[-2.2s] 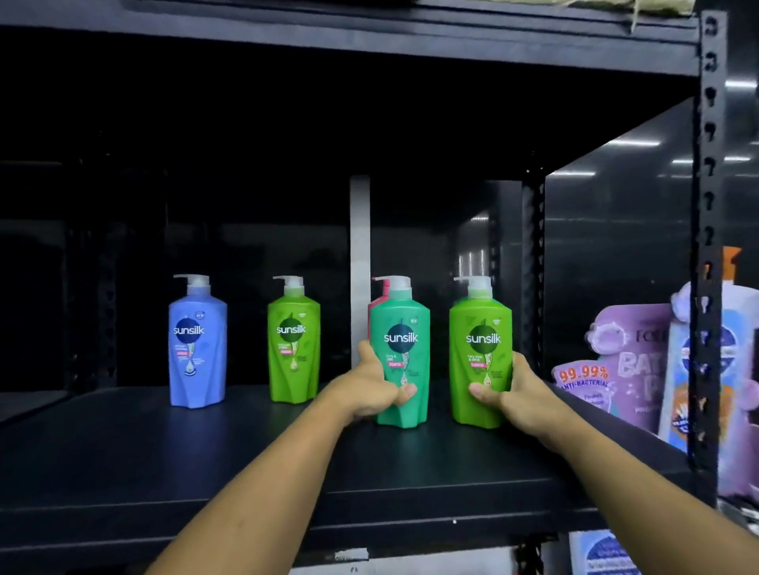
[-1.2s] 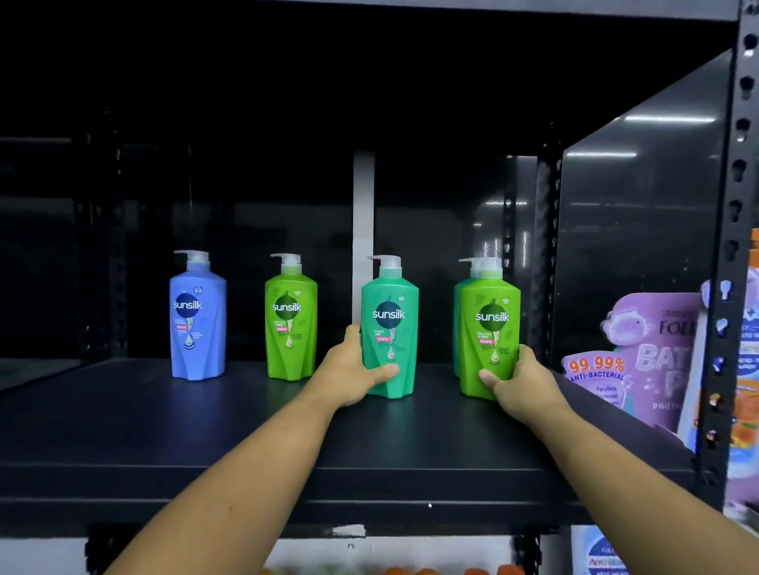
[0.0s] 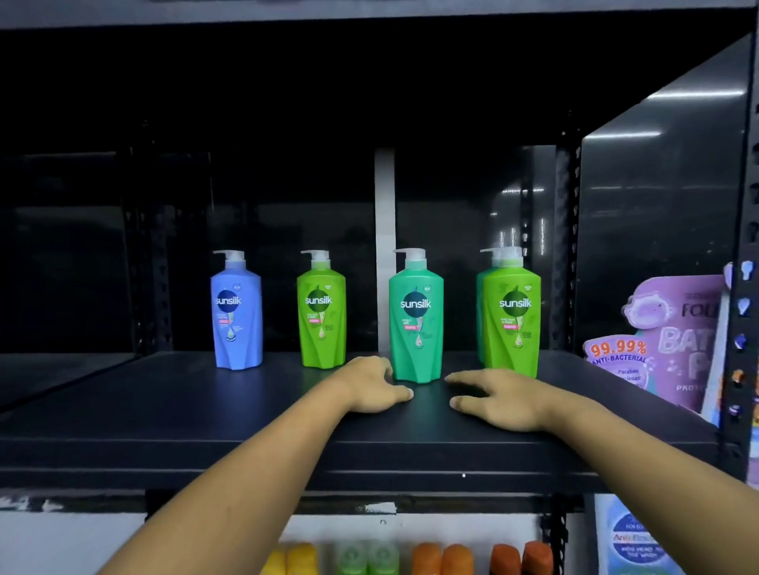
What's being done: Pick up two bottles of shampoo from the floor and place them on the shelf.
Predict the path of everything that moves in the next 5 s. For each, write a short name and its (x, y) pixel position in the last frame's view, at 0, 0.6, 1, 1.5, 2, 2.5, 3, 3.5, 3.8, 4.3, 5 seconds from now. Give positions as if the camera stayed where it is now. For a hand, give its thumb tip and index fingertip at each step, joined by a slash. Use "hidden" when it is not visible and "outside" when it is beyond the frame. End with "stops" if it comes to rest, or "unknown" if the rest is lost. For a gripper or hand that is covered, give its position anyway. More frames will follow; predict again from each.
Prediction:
left hand: (413, 392)/(392, 380) outside/(343, 507) outside outside outside outside outside outside outside outside outside
right hand: (452, 399)/(445, 377) outside/(356, 504) outside unknown

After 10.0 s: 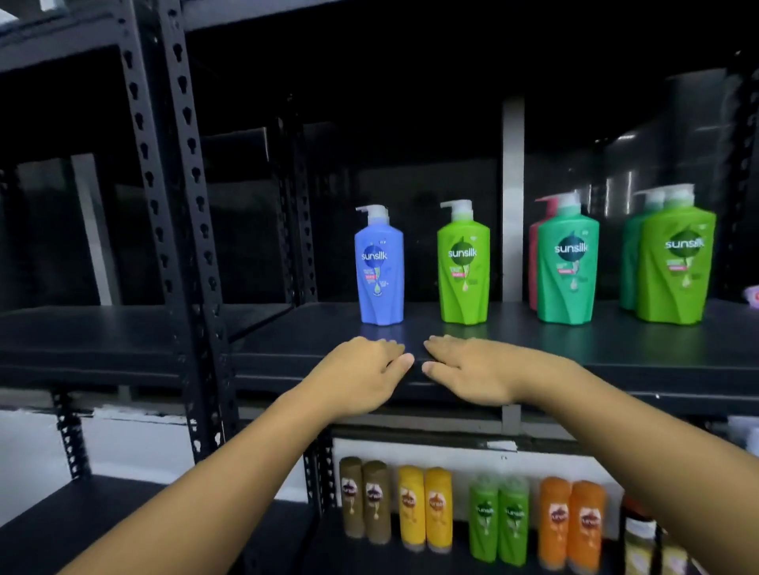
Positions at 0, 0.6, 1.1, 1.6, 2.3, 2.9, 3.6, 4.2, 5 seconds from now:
left hand: (406, 356)/(398, 354) outside outside outside outside outside outside outside outside
right hand: (425, 363)/(426, 338) outside outside outside outside outside outside outside outside

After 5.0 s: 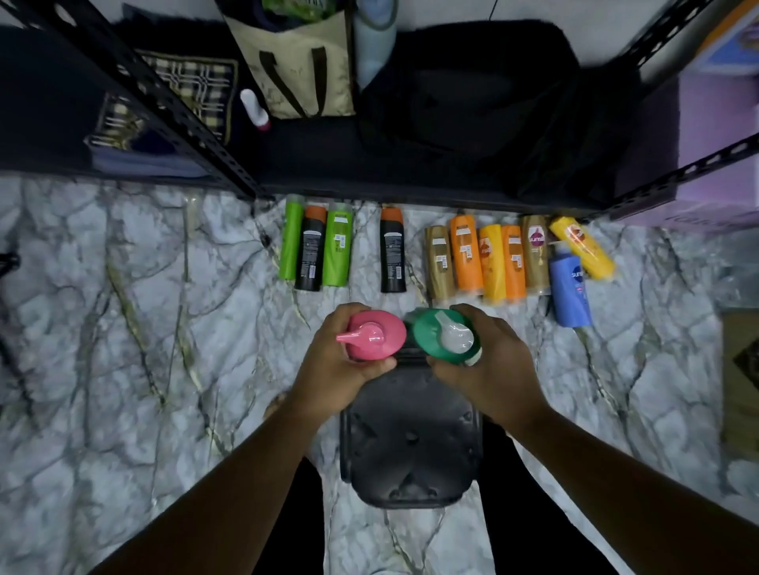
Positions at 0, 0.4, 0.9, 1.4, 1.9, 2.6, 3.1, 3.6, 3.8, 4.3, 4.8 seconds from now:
pink pump shampoo bottle: (375, 336) (324, 443) hidden hidden hidden hidden hidden hidden hidden hidden hidden
teal pump shampoo bottle: (446, 336) (544, 397) hidden hidden hidden hidden hidden hidden hidden hidden hidden
left hand: (394, 368)/(371, 317) (399, 531)/(334, 321) unknown
right hand: (432, 368)/(455, 309) (532, 525)/(583, 336) unknown

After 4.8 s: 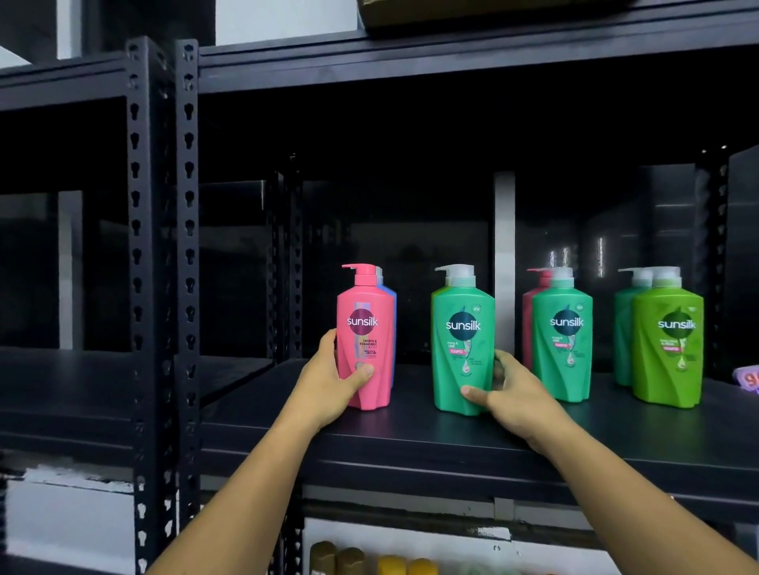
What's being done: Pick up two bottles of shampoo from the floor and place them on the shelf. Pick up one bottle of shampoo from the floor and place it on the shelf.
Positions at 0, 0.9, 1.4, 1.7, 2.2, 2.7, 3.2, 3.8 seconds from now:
left hand: (372, 368)/(350, 328) (367, 377)/(353, 333) (375, 374)/(356, 334) (374, 371)/(354, 339) (419, 480)/(420, 437) outside unknown
right hand: (459, 397)/(471, 362) (459, 388)/(477, 358) (465, 384)/(474, 342) (464, 374)/(490, 337) (460, 500)/(449, 438) outside unknown

